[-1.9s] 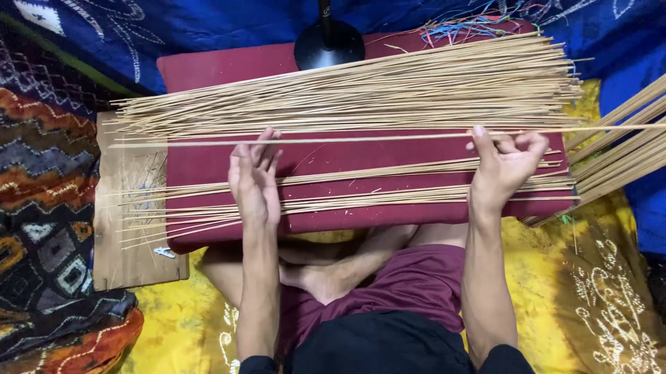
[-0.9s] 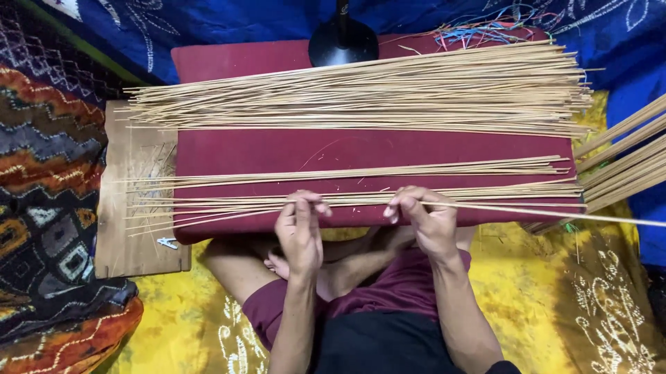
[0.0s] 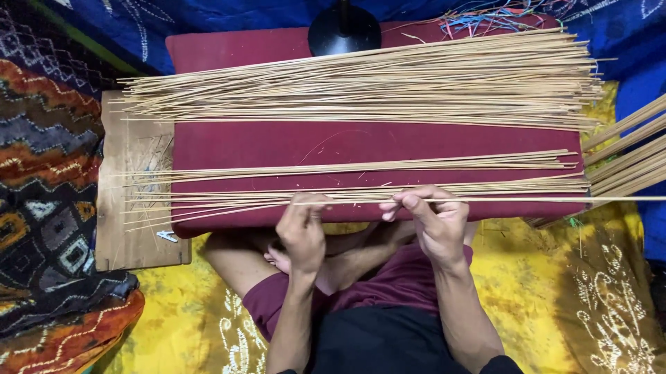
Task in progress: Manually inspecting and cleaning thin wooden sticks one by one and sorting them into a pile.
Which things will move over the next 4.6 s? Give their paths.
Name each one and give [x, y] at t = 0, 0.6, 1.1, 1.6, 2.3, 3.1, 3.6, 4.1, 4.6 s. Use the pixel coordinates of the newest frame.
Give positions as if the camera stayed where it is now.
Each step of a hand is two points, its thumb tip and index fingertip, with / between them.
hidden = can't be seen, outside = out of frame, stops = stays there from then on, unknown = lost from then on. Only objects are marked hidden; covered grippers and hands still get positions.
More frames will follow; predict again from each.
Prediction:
long thin wooden stick: [562, 199] [567, 214] [563, 203] [563, 197] [564, 197] [552, 178] [550, 189] [550, 194] [546, 192]
left hand: [322, 197]/[330, 204] [295, 192]/[310, 196] [295, 194]/[312, 205] [292, 194]/[306, 191] [315, 200]/[328, 198] [317, 208]/[327, 205] [320, 202]/[324, 193] [339, 203]/[339, 204] [324, 195]/[329, 201]
right hand: [408, 198]/[398, 199] [394, 211]/[386, 210] [399, 198]/[388, 203] [404, 193]/[393, 198] [402, 193]/[389, 199] [406, 193]/[393, 197] [404, 190]/[391, 191] [400, 195]/[388, 195] [396, 199]/[383, 201]

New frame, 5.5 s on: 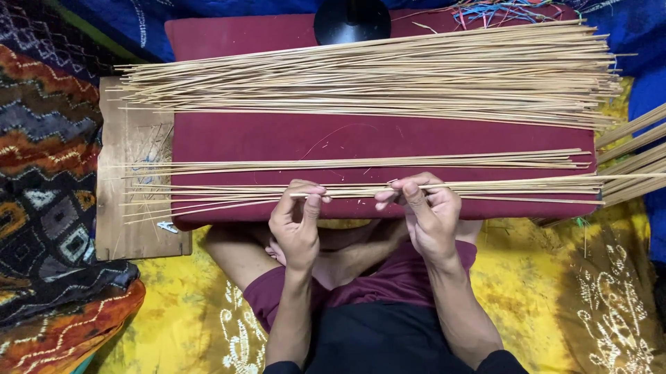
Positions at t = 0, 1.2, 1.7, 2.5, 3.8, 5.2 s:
long thin wooden stick: [557, 179] [541, 191] [542, 190] [555, 183] [506, 199] [438, 193]
left hand: [319, 192]/[325, 191] [336, 195]/[346, 198] [318, 200]/[337, 178] [316, 191]/[330, 199] [329, 192]/[336, 193] [324, 193]/[325, 195]
right hand: [411, 184]/[395, 187] [393, 191]/[380, 185] [387, 194]/[377, 196] [388, 194]/[381, 188] [388, 193]/[388, 181] [388, 186]/[382, 180]

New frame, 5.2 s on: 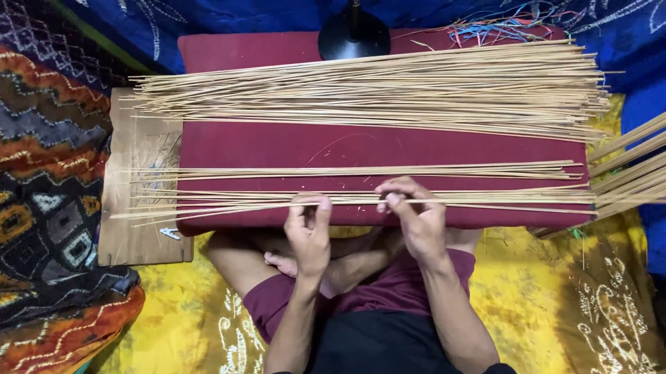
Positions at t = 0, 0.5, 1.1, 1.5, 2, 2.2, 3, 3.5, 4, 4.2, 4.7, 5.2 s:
long thin wooden stick: [437, 202] [391, 195] [336, 197] [355, 200] [367, 201] [337, 201] [330, 200] [279, 199] [267, 200] [262, 198] [256, 200] [254, 200]
left hand: [327, 201]/[328, 202] [326, 196]/[328, 199] [327, 195]/[332, 195] [310, 193]/[319, 197] [287, 192]/[293, 196] [295, 195]/[300, 197] [319, 194]/[307, 194] [329, 194]/[315, 194] [319, 193]/[305, 194] [321, 192]/[306, 195] [314, 191]/[301, 195] [336, 195]/[319, 199]
right hand: [388, 195]/[383, 188] [392, 189]/[390, 181] [396, 191]/[391, 189] [384, 202]/[378, 201] [374, 203]/[364, 202] [384, 195]/[368, 201] [372, 196]/[360, 198] [389, 196]/[384, 192] [379, 206]/[376, 200] [391, 201]/[379, 200] [395, 199]/[382, 200] [391, 210]/[377, 209]

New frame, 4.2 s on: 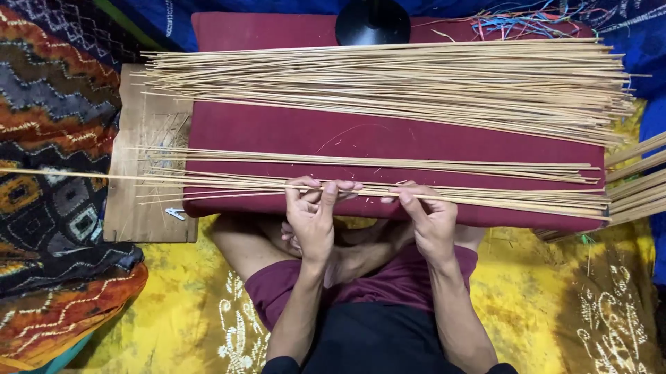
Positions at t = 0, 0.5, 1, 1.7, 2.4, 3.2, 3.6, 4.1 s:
long thin wooden stick: [271, 185] [265, 186] [263, 186] [264, 187] [251, 179] [259, 185] stops
left hand: [330, 182]/[315, 183] [324, 180]/[311, 184] [346, 186]/[328, 188] [344, 187]/[326, 189] [328, 179]/[315, 182] [336, 180]/[321, 184] stops

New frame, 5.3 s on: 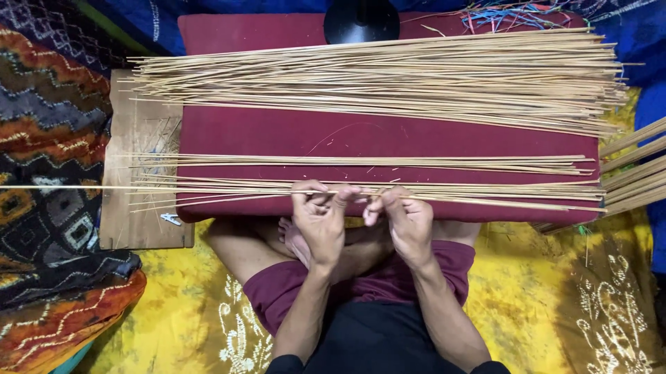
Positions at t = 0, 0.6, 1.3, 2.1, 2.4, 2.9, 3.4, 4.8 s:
long thin wooden stick: [255, 190] [260, 214] [262, 192] [263, 193] [262, 196] [262, 189] [267, 194] [265, 195]
left hand: [347, 186]/[325, 188] [369, 196]/[345, 199] [347, 185]/[326, 186] [345, 186]/[324, 187] [346, 185]/[327, 186] [346, 188]/[325, 188] [354, 191]/[332, 194] [356, 190]/[334, 191]
right hand: [384, 192]/[371, 213] [414, 175]/[400, 191] [392, 193]/[385, 190] [398, 192]/[393, 190] [391, 192]/[387, 193] [404, 199]/[393, 186] [395, 197]/[393, 194] [408, 191]/[396, 193]

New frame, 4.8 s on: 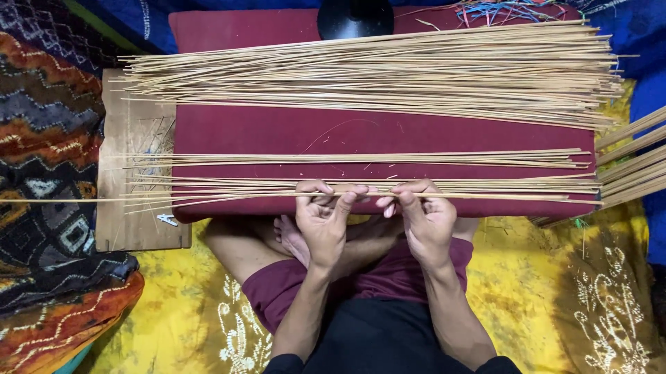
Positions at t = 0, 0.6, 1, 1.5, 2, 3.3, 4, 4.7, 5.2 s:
left hand: [352, 189]/[331, 190] [353, 191]/[332, 192] [356, 191]/[333, 194] [348, 190]/[329, 192] [352, 187]/[330, 190] [343, 186]/[344, 191] [352, 189]/[349, 192] stops
right hand: [404, 190]/[393, 192] [395, 192]/[388, 190] [394, 193]/[386, 194] [384, 195]/[381, 199] [391, 174]/[396, 148] [382, 195]/[375, 198] [391, 189]/[387, 192] [381, 198]/[380, 199] [394, 191]/[392, 188]

